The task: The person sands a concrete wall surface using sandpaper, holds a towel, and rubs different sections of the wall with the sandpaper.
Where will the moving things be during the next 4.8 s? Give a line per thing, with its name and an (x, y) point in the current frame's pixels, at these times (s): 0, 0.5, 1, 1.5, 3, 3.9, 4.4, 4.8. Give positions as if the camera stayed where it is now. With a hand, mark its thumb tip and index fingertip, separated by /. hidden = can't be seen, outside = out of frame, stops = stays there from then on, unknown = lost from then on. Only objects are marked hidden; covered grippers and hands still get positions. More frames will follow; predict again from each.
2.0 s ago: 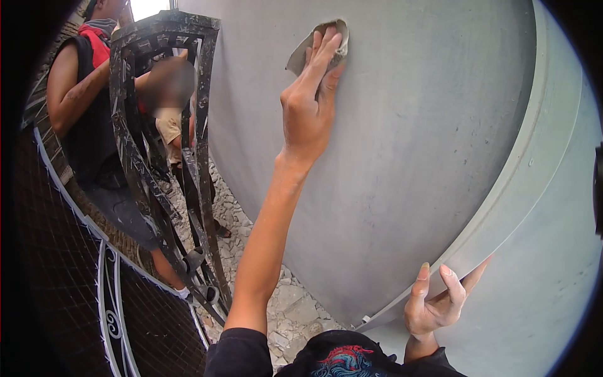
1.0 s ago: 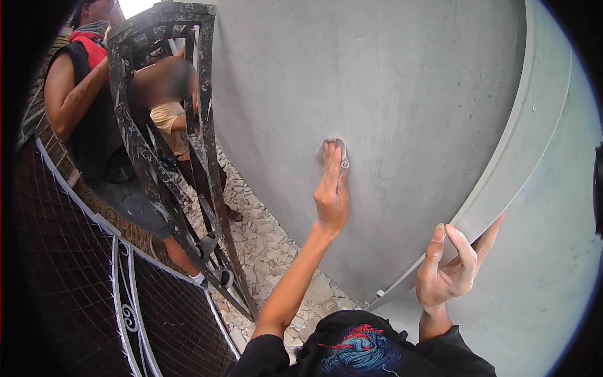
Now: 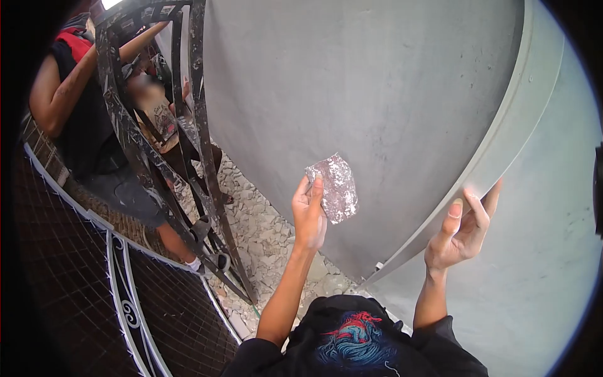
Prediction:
dusty sandpaper sheet: (334, 188) (328, 232) outside (412, 128) (379, 260) hidden (558, 324) (555, 289)
left hand: (316, 179)/(322, 171) (308, 216)/(318, 208) (261, 241)/(268, 235) (242, 290)/(239, 283) (229, 299)/(227, 290) unknown
right hand: (456, 206)/(466, 193) (306, 270)/(338, 223) (408, 35)/outside (373, 135)/(403, 102) (373, 271)/(378, 263) unknown

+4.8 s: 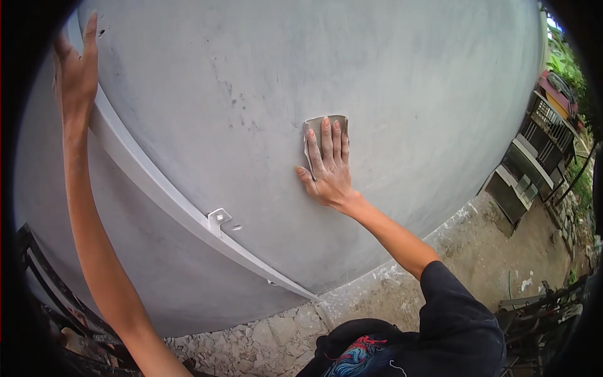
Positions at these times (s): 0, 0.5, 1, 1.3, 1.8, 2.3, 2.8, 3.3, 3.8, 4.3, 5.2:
dusty sandpaper sheet: (326, 139) (317, 141) (317, 52) (273, 119) (223, 220) (182, 301) (324, 127) outside (182, 139) (237, 125) (321, 122)
right hand: (296, 164)/(307, 123) (286, 166)/(296, 126) (278, 95)/(298, 47) unknown

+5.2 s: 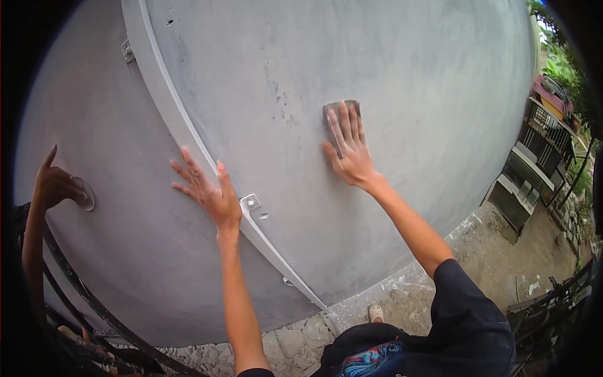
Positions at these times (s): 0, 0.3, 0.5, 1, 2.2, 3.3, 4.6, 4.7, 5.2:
dusty sandpaper sheet: (342, 121) (372, 91) (346, 192) (438, 240) (459, 241) (422, 129) (433, 88) (432, 86) (398, 92)
left hand: (221, 165)/(183, 150) (221, 164)/(184, 151) (224, 164)/(185, 150) (348, 285)/(341, 272) (365, 328)/(350, 321) (321, 334)/(312, 334) (333, 303)/(328, 302) (331, 308)/(327, 307) (322, 300)/(318, 300)
right hand: (326, 143)/(336, 110) (345, 104)/(368, 78) (337, 210)/(347, 183) (448, 234)/(436, 228) (459, 241)/(452, 237) (401, 143)/(418, 124) (417, 93)/(429, 75) (415, 92)/(427, 73) (379, 120)/(389, 89)

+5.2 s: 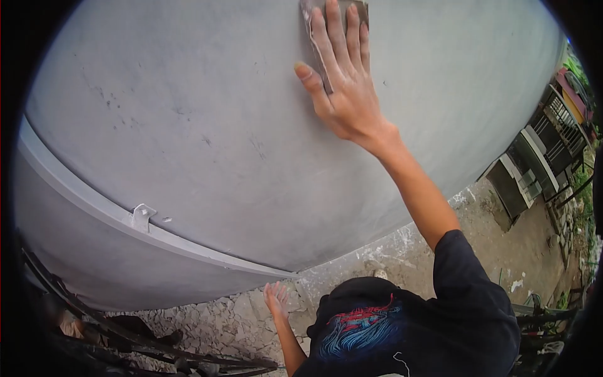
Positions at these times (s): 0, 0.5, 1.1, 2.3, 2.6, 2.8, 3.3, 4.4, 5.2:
dusty sandpaper sheet: (334, 30) (317, 189) (283, 213) (287, 292) (286, 318) (244, 337) (129, 341) (54, 218) (36, 204)
left hand: (268, 287)/(267, 283) (269, 304)/(269, 300) (274, 313)/(276, 306) (284, 336)/(280, 327) (279, 321)/(272, 316) (239, 337)/(235, 335) (122, 332)/(127, 335) (65, 214)/(50, 207) (47, 198)/(35, 191)
right hand: (293, 84)/(314, 25) (296, 205)/(304, 181) (277, 221)/(267, 208) (288, 295)/(287, 293) (287, 311)/(282, 310) (261, 305)/(254, 297) unknown

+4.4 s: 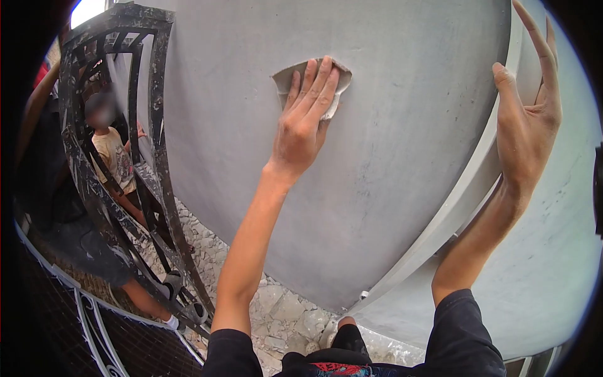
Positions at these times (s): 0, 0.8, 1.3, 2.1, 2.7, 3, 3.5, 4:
dusty sandpaper sheet: (313, 85) (324, 33) (327, 37) (351, 144) (295, 84) (217, 109) (262, 106) (307, 228)
left hand: (330, 104)/(340, 73) (356, 62)/(351, 25) (346, 70)/(363, 39) (349, 145)/(377, 132) (309, 99)/(306, 68) (233, 116)/(222, 102) (283, 121)/(265, 97) (312, 239)/(309, 220)
right hand: (507, 76)/(521, 14) (508, 81)/(512, 21) (512, 80)/(507, 25) (514, 84)/(504, 32) (509, 76)/(502, 25) (505, 79)/(502, 27) (502, 84)/(505, 36) (506, 79)/(504, 40)

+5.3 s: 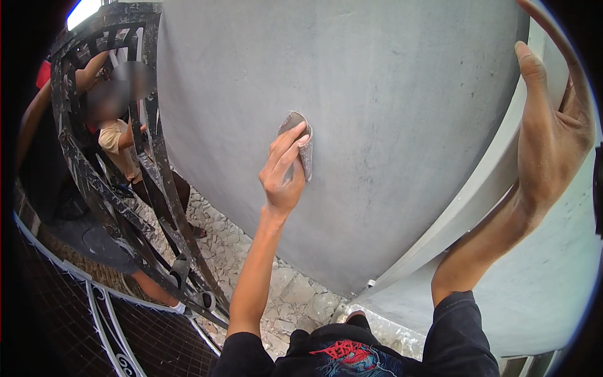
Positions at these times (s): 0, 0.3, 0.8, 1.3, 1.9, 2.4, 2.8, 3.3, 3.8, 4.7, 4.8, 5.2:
dusty sandpaper sheet: (297, 141) (299, 136) (301, 119) (323, 43) (351, 6) (435, 50) (447, 64) (420, 155) (367, 134) (259, 269) (251, 279) (241, 302)
left hand: (304, 148)/(310, 137) (313, 149)/(312, 132) (328, 143)/(321, 103) (364, 100)/(346, 55) (364, 0)/outside (449, 95)/(466, 59) (451, 108)/(484, 82) (421, 174)/(444, 158) (377, 167)/(384, 138) (244, 274)/(251, 261) (237, 285)/(243, 272) (230, 309)/(235, 297)

